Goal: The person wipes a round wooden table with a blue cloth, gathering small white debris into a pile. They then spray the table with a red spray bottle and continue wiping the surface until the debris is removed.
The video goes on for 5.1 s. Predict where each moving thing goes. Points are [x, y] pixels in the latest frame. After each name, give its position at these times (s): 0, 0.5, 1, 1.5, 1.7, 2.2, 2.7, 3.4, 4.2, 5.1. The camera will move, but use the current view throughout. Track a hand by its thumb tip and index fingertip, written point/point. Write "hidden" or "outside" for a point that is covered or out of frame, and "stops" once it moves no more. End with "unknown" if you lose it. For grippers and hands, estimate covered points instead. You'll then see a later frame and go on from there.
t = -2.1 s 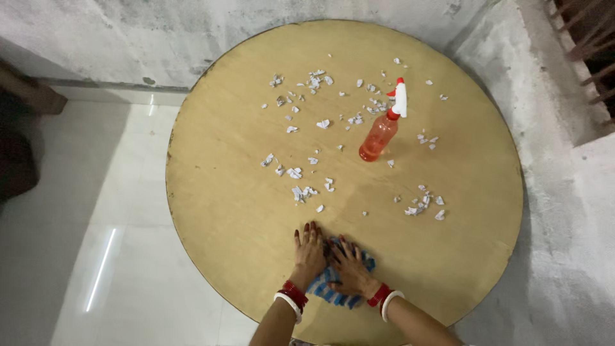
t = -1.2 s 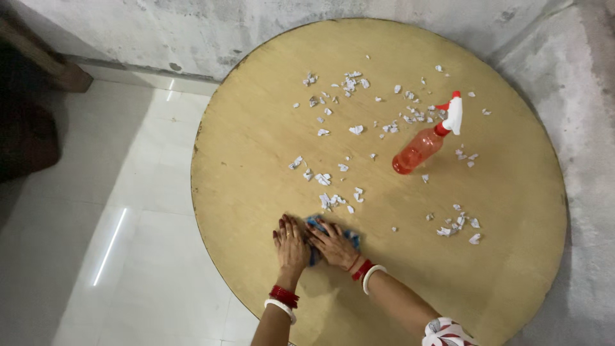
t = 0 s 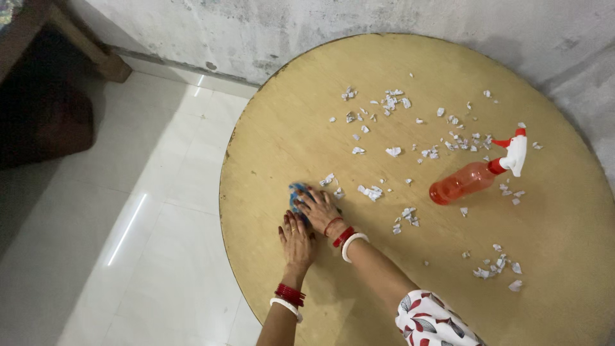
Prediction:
blue striped cloth: [306, 202] [382, 213] [382, 213] [401, 234] [429, 237] [409, 268] [466, 261] [457, 247] [446, 247] [505, 254]
small bunch of white paper scraps: [370, 195] [411, 219] [409, 221] [443, 230] [447, 228] [470, 256] [492, 272] [492, 263] [512, 276] [550, 286]
left hand: [312, 236]/[294, 212] [326, 239]/[312, 214] [350, 250]/[340, 223] [384, 268]/[377, 240] [392, 272]/[386, 244] [400, 274]/[393, 250] [409, 280]/[401, 255] [425, 283]/[419, 256] [440, 278]/[434, 251] [457, 278]/[452, 254]
right hand: [308, 211]/[300, 201] [381, 210]/[384, 199] [374, 225]/[370, 211] [394, 245]/[393, 235] [422, 247]/[422, 235] [404, 278]/[402, 264] [457, 281]/[458, 261] [451, 264]/[452, 248] [439, 259]/[438, 247] [498, 264]/[499, 253]

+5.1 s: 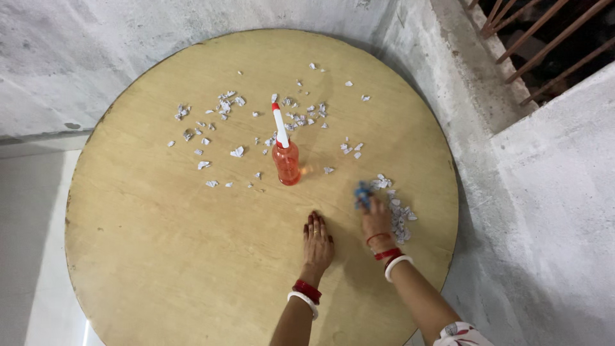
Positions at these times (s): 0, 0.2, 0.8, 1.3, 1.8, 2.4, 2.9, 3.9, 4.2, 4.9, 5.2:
blue striped cloth: [364, 197] [372, 187] [364, 176] [336, 217] [338, 247] [321, 227] [303, 234] [279, 246] [240, 234] [229, 215] [252, 222]
left hand: [329, 236]/[318, 216] [331, 237]/[319, 216] [318, 224]/[306, 205] [321, 237]/[310, 217] [322, 254]/[310, 232] [298, 268]/[288, 248] [244, 287]/[234, 266] [229, 276]/[225, 255] [225, 263]/[226, 243] [219, 241]/[219, 219] [204, 229]/[208, 210]
right hand: [362, 207]/[360, 198] [364, 198]/[363, 187] [359, 182]/[369, 180] [335, 229]/[339, 218] [341, 260]/[345, 247] [318, 243]/[313, 229] [296, 250]/[301, 234] [271, 264]/[274, 241] [244, 249]/[234, 230] [232, 235]/[225, 214] [242, 237]/[254, 219]

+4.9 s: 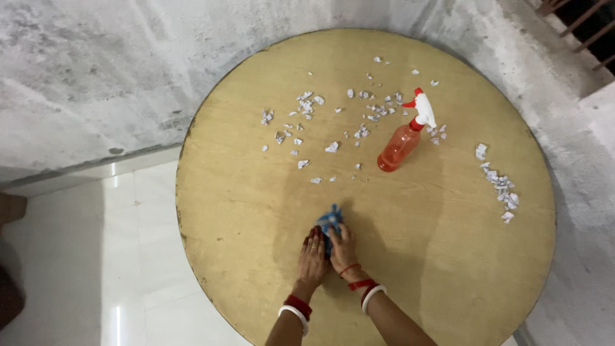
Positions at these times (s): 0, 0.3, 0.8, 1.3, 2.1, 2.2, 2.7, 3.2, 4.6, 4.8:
blue striped cloth: [331, 224] [354, 228] [305, 220] [318, 226] [350, 197] [356, 198] [331, 172] [307, 171] [285, 137] [239, 158]
left hand: [327, 252]/[322, 230] [310, 243]/[309, 223] [279, 237]/[280, 220] [271, 234]/[275, 220] [285, 195]/[294, 181] [286, 192]/[295, 179] [285, 189]/[295, 175] [282, 179]/[296, 164] [283, 130]/[292, 121] [279, 122]/[284, 115]
right hand: [337, 244]/[328, 224] [346, 244]/[357, 223] [300, 228]/[311, 212] [316, 224]/[332, 229] [350, 197]/[366, 201] [353, 198]/[373, 201] [329, 187]/[338, 170] [292, 182]/[306, 170] [274, 157]/[278, 145] [232, 170]/[240, 160]

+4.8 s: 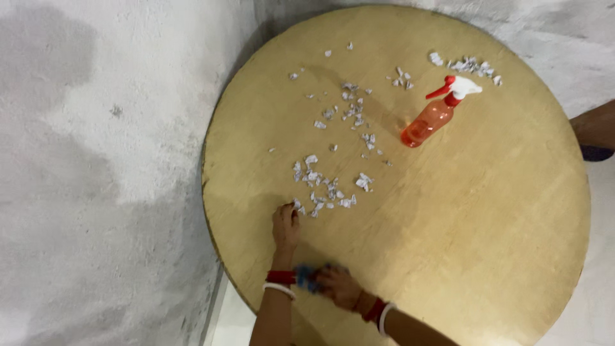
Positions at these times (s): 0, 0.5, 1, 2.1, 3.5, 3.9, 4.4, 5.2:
blue striped cloth: [311, 278] [314, 204] [294, 215] [276, 174] [352, 167] [365, 202] [372, 133] [330, 128]
large bunch of white paper scraps: [327, 180] [323, 176] [322, 180] [339, 150] [352, 122] [347, 130] [347, 115] [344, 97]
left hand: [295, 211]/[293, 202] [283, 206]/[282, 195] [279, 209]/[279, 197] [267, 165]/[263, 143] [310, 142]/[317, 125] [309, 141]/[314, 122] [313, 140]/[320, 124] [281, 125]/[288, 114]
right hand: [323, 292]/[316, 278] [323, 222]/[318, 215] [306, 232]/[300, 224] [281, 186]/[279, 172] [343, 180]/[355, 165] [359, 192]/[372, 200] [362, 143]/[375, 132] [313, 147]/[324, 130]

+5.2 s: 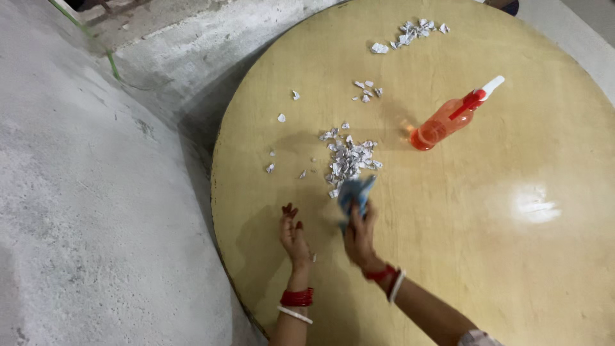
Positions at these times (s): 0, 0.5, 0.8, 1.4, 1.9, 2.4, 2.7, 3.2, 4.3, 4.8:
blue striped cloth: [355, 198] [317, 199] [315, 167] [279, 177] [304, 121] [314, 198] [341, 200] [339, 151] [371, 195] [369, 247]
large bunch of white paper scraps: [349, 161] [349, 157] [352, 146] [355, 152] [357, 145] [354, 148] [354, 148] [361, 118] [373, 123] [373, 123]
left hand: [299, 226]/[297, 210] [314, 212]/[313, 200] [300, 206]/[298, 191] [307, 203]/[285, 192] [309, 204]/[292, 184] [309, 199]/[293, 181] [332, 193]/[317, 179] [346, 197]/[330, 179] [341, 252]/[332, 232] [337, 267]/[337, 255]
right hand: [351, 226]/[354, 207] [330, 212]/[325, 201] [328, 195]/[320, 188] [301, 194]/[291, 188] [313, 151]/[308, 142] [338, 224]/[327, 215] [358, 217]/[352, 212] [359, 174]/[351, 168] [378, 225]/[372, 216] [393, 279]/[386, 271]

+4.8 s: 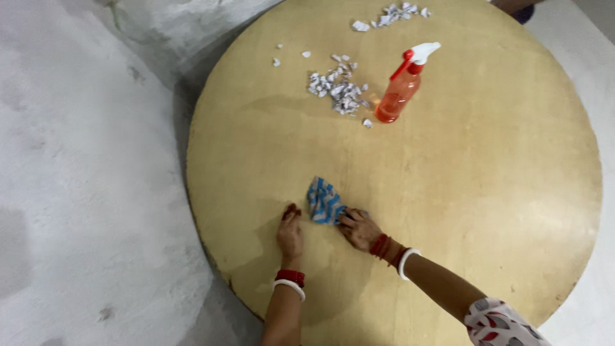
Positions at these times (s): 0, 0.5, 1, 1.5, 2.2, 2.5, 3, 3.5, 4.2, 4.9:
blue striped cloth: [325, 203] [354, 145] [363, 160] [379, 178] [393, 209] [399, 222] [419, 229] [445, 229] [508, 203] [517, 169]
left hand: [294, 218]/[295, 209] [348, 196]/[347, 196] [371, 164]/[373, 153] [381, 188]/[380, 178] [388, 224]/[380, 211] [401, 238]/[395, 227] [421, 245]/[415, 234] [450, 253]/[446, 245] [454, 246]/[447, 237] [494, 210]/[490, 200]
right hand: [344, 233]/[338, 226] [357, 178]/[357, 167] [390, 180]/[378, 176] [401, 197]/[390, 190] [401, 225]/[389, 214] [415, 236]/[400, 229] [436, 243]/[419, 237] [460, 240]/[450, 236] [515, 220]/[508, 207] [529, 184]/[524, 174]

